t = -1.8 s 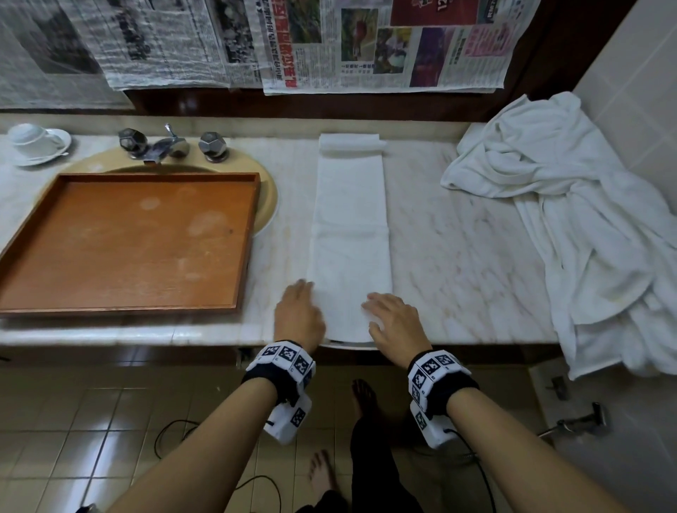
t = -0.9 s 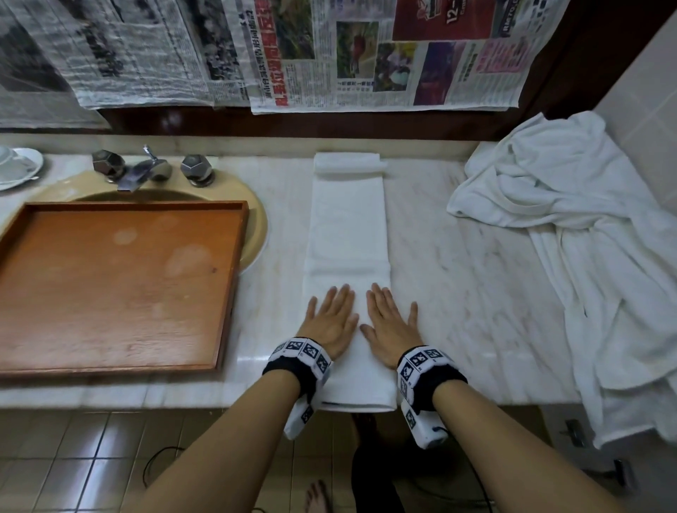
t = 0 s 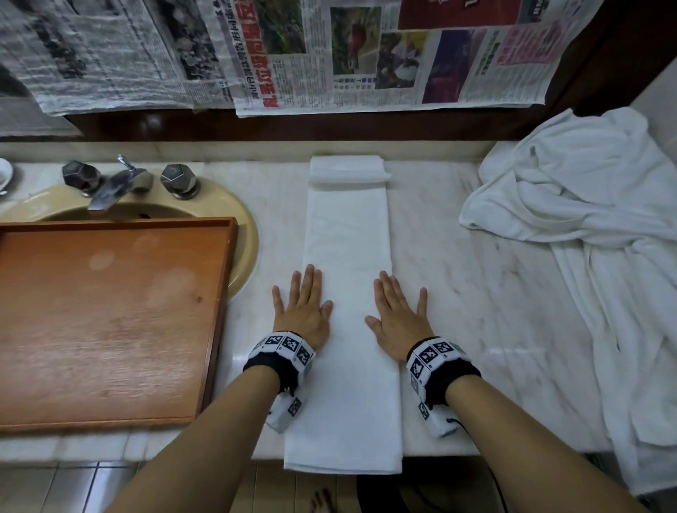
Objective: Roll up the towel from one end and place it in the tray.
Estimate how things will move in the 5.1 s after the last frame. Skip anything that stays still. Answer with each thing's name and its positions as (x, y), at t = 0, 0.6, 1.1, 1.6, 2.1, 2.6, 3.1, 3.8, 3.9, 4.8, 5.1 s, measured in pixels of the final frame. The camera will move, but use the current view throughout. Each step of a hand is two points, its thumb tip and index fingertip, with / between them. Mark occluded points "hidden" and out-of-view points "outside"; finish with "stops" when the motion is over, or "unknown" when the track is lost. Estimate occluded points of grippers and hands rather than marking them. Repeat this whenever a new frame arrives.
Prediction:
white towel: (347, 301) (347, 301) (347, 319) (347, 314) (346, 312) stops
left hand: (327, 299)/(316, 270) (318, 366)/(306, 329) (321, 416)/(318, 399) (305, 434)/(306, 425) (301, 419)/(302, 419) (310, 420)/(313, 418) (313, 417)/(314, 403) (306, 401)/(310, 402) (304, 400)/(313, 402) (319, 404)/(319, 394) (318, 400)/(324, 401)
right hand: (370, 312)/(380, 279) (375, 371)/(385, 331) (362, 425)/(358, 401) (384, 436)/(379, 429) (396, 415)/(392, 417) (384, 424)/(383, 424) (386, 417)/(380, 404) (393, 402)/(393, 403) (393, 406)/(389, 408) stops

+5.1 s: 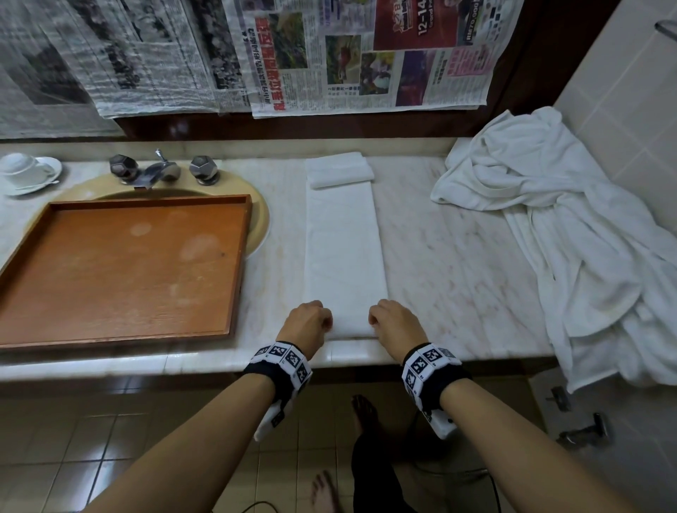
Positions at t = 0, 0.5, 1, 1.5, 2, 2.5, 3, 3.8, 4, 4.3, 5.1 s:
left hand: (322, 321)/(327, 324) (329, 329)/(325, 326) (329, 317)/(330, 316) (327, 345)/(327, 335) (332, 321)/(335, 315) (339, 322)/(343, 321) (334, 329)/(344, 320) (339, 355)/(347, 327) (332, 334)/(347, 317) (345, 347)/(352, 323) (333, 317)/(348, 303)
right hand: (380, 326)/(376, 327) (382, 341)/(374, 331) (375, 318)/(372, 319) (370, 350)/(365, 335) (372, 321)/(360, 314) (360, 327)/(352, 327) (364, 345)/(353, 323) (372, 337)/(359, 318) (371, 346)/(360, 321) (373, 326)/(359, 315) (367, 334)/(358, 311)

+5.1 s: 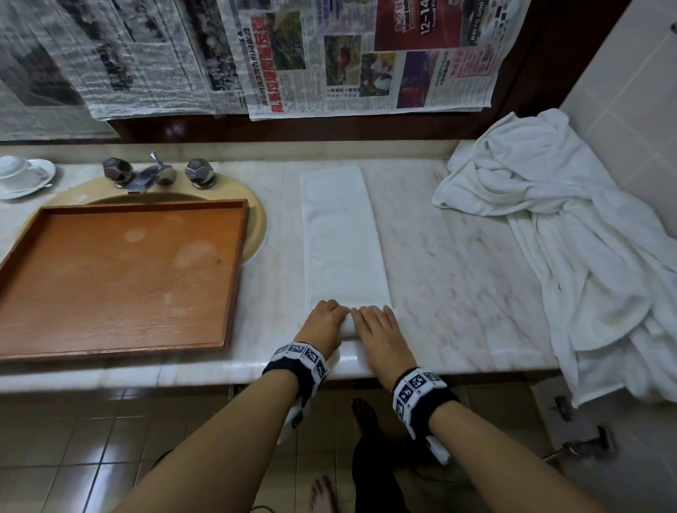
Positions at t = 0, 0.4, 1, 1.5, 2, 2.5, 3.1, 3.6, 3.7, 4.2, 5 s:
white towel: (344, 257) (344, 268) (345, 269) (344, 274) (344, 278) (344, 279) (344, 284) (348, 283) (348, 286) (349, 287) (351, 294)
left hand: (332, 328)/(347, 312) (335, 361)/(346, 329) (332, 353)/(343, 325) (338, 339)/(343, 325) (342, 340)/(345, 327) (336, 345)/(345, 321) (333, 352)/(349, 321) (336, 327)/(344, 310) (334, 334)/(343, 314) (335, 337)/(350, 310) (327, 335)/(343, 306)
right hand: (366, 345)/(357, 321) (367, 345)/(354, 323) (366, 340)/(354, 318) (366, 328)/(353, 309) (361, 325)/(350, 311) (362, 322)/(348, 308) (357, 313)/(350, 307) (365, 309)/(353, 301) (364, 308)/(353, 296) (362, 304)/(352, 298) (367, 309)/(359, 294)

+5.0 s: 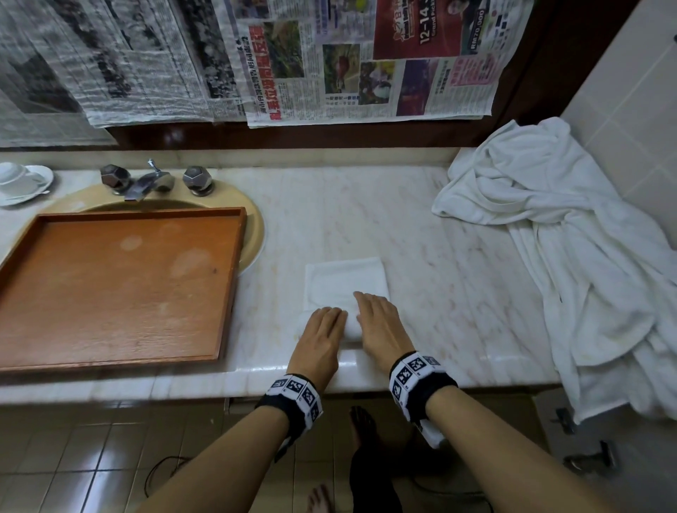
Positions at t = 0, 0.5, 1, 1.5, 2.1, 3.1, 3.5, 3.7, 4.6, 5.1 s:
white towel: (348, 306) (350, 300) (349, 286) (349, 281) (351, 277) (200, 288) (209, 290) (202, 300) stops
orange wooden tray: (113, 287) (113, 287) (113, 287) (113, 287) (113, 287) (113, 287) (113, 287) (113, 287) (102, 287) (84, 289)
left hand: (324, 347)/(340, 318) (329, 338)/(341, 301) (336, 302)/(343, 277) (342, 300)/(340, 263) (351, 296)/(341, 263) (206, 288)/(195, 306) (214, 280)/(203, 311) (145, 286)/(154, 317) (117, 350)/(131, 361) (84, 339)/(109, 358)
right hand: (365, 321)/(357, 305) (362, 298)/(354, 290) (367, 326)/(359, 284) (360, 299)/(355, 263) (350, 297)/(358, 265) (266, 336)/(287, 303) stops

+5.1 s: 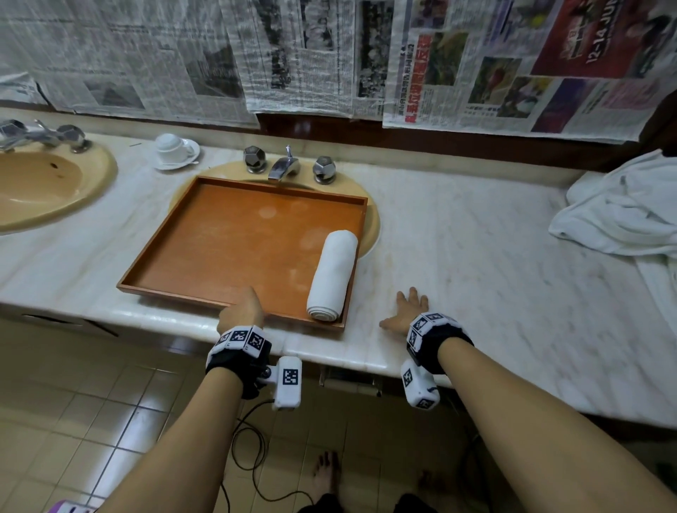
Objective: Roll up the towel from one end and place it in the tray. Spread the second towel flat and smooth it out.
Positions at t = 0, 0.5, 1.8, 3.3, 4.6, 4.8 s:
white towel: hidden hidden outside outside (488, 301) (491, 294)
orange wooden tray: (257, 248) (296, 247) stops
left hand: (248, 290)/(257, 311) (575, 224)/(563, 246) outside unknown
right hand: (380, 322)/(401, 295) (613, 253)/(607, 245) outside unknown

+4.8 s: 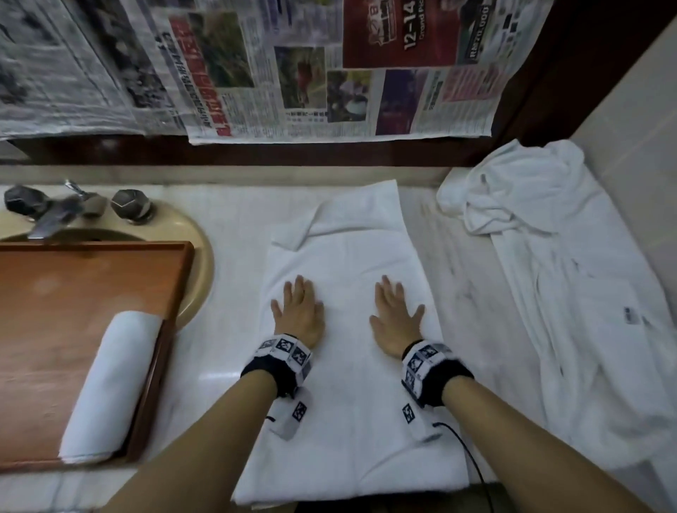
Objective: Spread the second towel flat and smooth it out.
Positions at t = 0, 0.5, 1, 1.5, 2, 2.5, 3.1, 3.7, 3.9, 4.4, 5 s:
white towel: (349, 344) (352, 339) (356, 345) (356, 346) (356, 348) (357, 345) (362, 339) (355, 345) (350, 348) (345, 331) (346, 306)
left hand: (320, 305)/(310, 281) (340, 352)/(331, 324) (327, 405)/(320, 366) (338, 426)/(328, 385) (270, 417)/(245, 385) (333, 375)/(308, 347) (333, 319)/(322, 297) (309, 286)/(301, 264) (311, 292)/(293, 274) (315, 248)/(299, 236) (301, 235)/(292, 217)
right hand: (371, 317)/(374, 286) (367, 364)/(374, 329) (384, 410)/(386, 371) (381, 431)/(381, 389) (428, 408)/(446, 376) (408, 371)/(417, 338) (394, 327)/(401, 298) (391, 299)/(400, 270) (384, 308)/(397, 282) (375, 270)/(382, 244) (375, 242)/(386, 219)

